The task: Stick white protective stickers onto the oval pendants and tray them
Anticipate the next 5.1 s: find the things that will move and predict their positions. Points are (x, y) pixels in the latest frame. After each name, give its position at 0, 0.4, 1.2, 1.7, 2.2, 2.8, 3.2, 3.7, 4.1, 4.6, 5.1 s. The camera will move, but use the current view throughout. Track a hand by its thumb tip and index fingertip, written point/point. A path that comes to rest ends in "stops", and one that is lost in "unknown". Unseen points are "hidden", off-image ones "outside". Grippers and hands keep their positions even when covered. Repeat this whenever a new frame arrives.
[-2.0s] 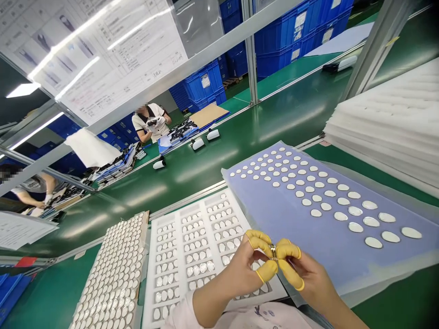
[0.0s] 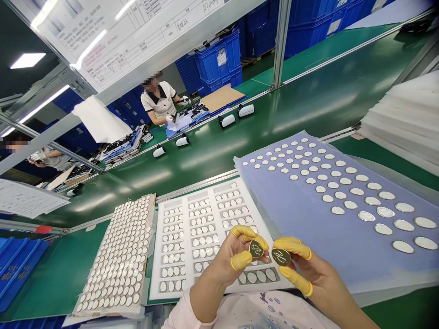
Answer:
oval gold pendant with white backing: (256, 249) (255, 255) (247, 238) (222, 191) hidden hidden hidden hidden hidden hidden hidden
oval gold pendant with white backing: (281, 257) (278, 260) (264, 239) (231, 187) hidden hidden hidden hidden hidden hidden hidden
oval gold pendant with white backing: (328, 198) (328, 198) (328, 198) (328, 198) (328, 198) (328, 198) (326, 206) (323, 221) (298, 245) (274, 252) (266, 246)
oval gold pendant with white backing: (338, 210) (338, 210) (338, 210) (338, 210) (338, 210) (335, 214) (334, 218) (331, 223) (300, 247) (278, 255) (271, 251)
left hand: (256, 257)/(252, 238) (253, 269)/(251, 243) (247, 250)/(245, 232) (221, 190)/(221, 186) (226, 192)/(223, 188) (301, 202)/(311, 201) (324, 201)/(332, 206) (320, 227)/(316, 228) (306, 262)/(293, 251) (280, 270)/(263, 237) (262, 256)/(271, 243)
right hand: (280, 262)/(274, 249) (277, 267)/(273, 251) (263, 243)/(259, 231) (229, 191)/(230, 186) (230, 193)/(230, 188) (332, 214)/(338, 214) (331, 212)/(336, 213) (328, 227)/(324, 229) (297, 253)/(301, 263) (281, 258)/(278, 262) (267, 246)/(268, 260)

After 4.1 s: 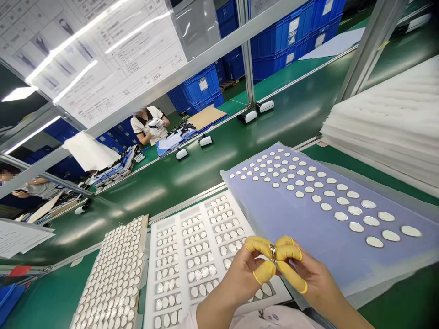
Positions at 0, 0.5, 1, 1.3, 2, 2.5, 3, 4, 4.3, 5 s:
oval gold pendant with white backing: (272, 251) (255, 261) (250, 257) (247, 254) (237, 259) (238, 270) (235, 261) hidden hidden hidden
oval gold pendant with white backing: (275, 253) (259, 264) (255, 260) (253, 259) (259, 259) (259, 267) (254, 258) (251, 248) (256, 250) (254, 271)
left hand: (278, 267)/(271, 258) (260, 279)/(246, 248) (247, 268)/(251, 252) (238, 253)/(238, 241) (236, 268)/(233, 243) (235, 285)/(233, 250) (232, 273)/(232, 246) (212, 203)/(209, 199) (217, 213)/(222, 215) (244, 266)/(246, 272)
right hand: (276, 260)/(281, 269) (263, 267)/(262, 271) (248, 257)/(253, 271) (252, 262)/(245, 255) (257, 265)/(251, 253) (260, 276)/(253, 258) (252, 263)/(248, 248) (246, 250)/(246, 240) (252, 253)/(252, 242) (252, 274)/(255, 264)

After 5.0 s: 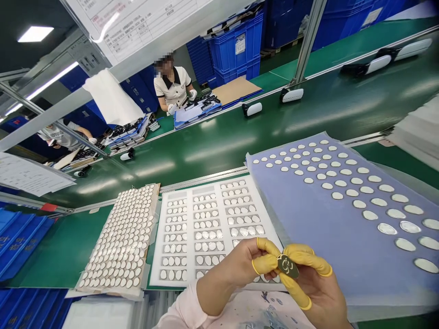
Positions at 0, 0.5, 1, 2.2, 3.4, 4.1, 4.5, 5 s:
oval gold pendant with white backing: (287, 266) (241, 213) hidden hidden hidden hidden hidden hidden
oval gold pendant with white backing: (387, 229) (387, 229) (387, 229) (399, 232) (312, 255) (297, 250) (289, 248) (275, 252)
oval gold pendant with white backing: (426, 265) (426, 265) (426, 265) outside (323, 260) (319, 259) (316, 258) (304, 261)
left hand: (284, 261)/(275, 264) (238, 213)/(238, 217) (217, 190)/(213, 185) (396, 237)/(400, 244) (313, 267)/(315, 246) (307, 252)/(294, 248) (293, 254)/(289, 241) (273, 264)/(273, 241)
right hand: (284, 269)/(292, 261) (290, 258)/(292, 243) (316, 256)/(315, 244) (426, 267)/(420, 270) (331, 255)/(322, 272) (297, 257)/(285, 242) (309, 263)/(305, 249) (300, 266)/(295, 248)

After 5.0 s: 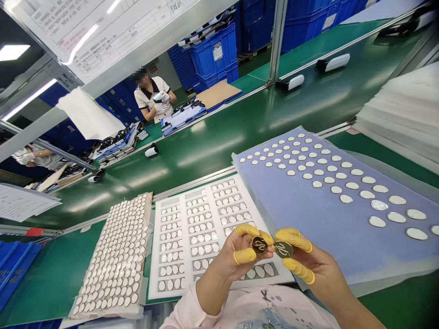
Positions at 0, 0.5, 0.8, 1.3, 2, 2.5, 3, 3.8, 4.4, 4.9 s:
oval gold pendant with white backing: (259, 245) (241, 241) (215, 213) hidden hidden hidden hidden hidden hidden hidden
oval gold pendant with white backing: (283, 249) (264, 244) (258, 241) (262, 242) (261, 252) (260, 261) (258, 261) (193, 201) hidden hidden
left hand: (256, 257)/(256, 235) (239, 251)/(239, 232) (219, 215)/(219, 209) (201, 193)/(197, 190) (254, 257)/(257, 258) (251, 256)/(254, 259) (249, 257)/(252, 258) (195, 201)/(195, 201) (194, 196)/(191, 193) (194, 196)/(191, 193)
right hand: (282, 256)/(276, 239) (264, 248)/(257, 235) (257, 247)/(252, 233) (262, 245)/(258, 233) (258, 254)/(266, 250) (258, 267)/(269, 263) (261, 266)/(267, 261) (271, 248)/(276, 239) (268, 246)/(272, 236) unknown

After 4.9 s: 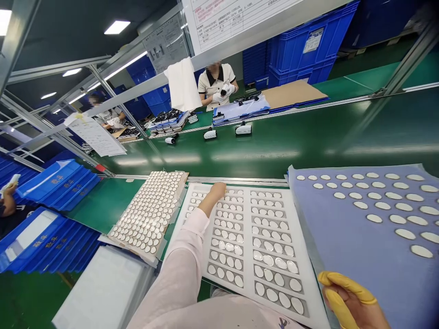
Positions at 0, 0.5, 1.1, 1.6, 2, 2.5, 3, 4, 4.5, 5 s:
oval gold pendant with white backing: (339, 196) (339, 196) (339, 196) (406, 224) (424, 230) outside outside outside outside outside
oval gold pendant with white backing: (374, 218) (374, 218) (374, 218) (416, 240) outside outside outside (391, 325) (379, 322) outside
left hand: (229, 193)/(226, 189) (230, 194)/(228, 190) (283, 203)/(292, 204) (386, 228)/(382, 223) (402, 233)/(394, 231) (420, 316)/(384, 301) outside/(357, 311) (350, 320)/(378, 315) (360, 308)/(339, 300) (349, 314)/(343, 296)

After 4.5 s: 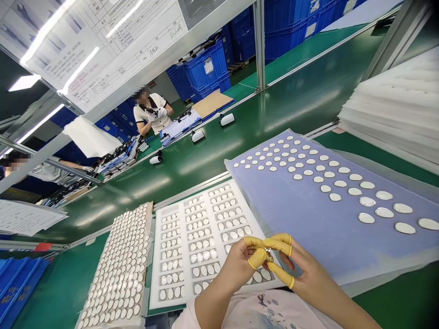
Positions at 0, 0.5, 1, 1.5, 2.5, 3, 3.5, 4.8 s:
oval gold pendant with white backing: (266, 251) (256, 250) (244, 252) (224, 244) hidden hidden hidden hidden
oval gold pendant with white backing: (270, 254) (278, 256) (268, 256) (253, 250) (239, 249) (229, 251) (215, 253) (205, 268)
left hand: (269, 249)/(266, 250) (258, 260)/(262, 246) (253, 274)/(252, 249) (246, 267)/(245, 247) (187, 202)/(184, 200) (188, 201)/(185, 198) (232, 254)/(242, 255) (225, 263)/(235, 270)
right hand: (270, 259)/(260, 247) (279, 263)/(274, 250) (276, 267)/(272, 249) (263, 260)/(262, 245) (254, 256)/(253, 240) (248, 252)/(248, 241) (243, 257)/(243, 254) (250, 279)/(256, 282)

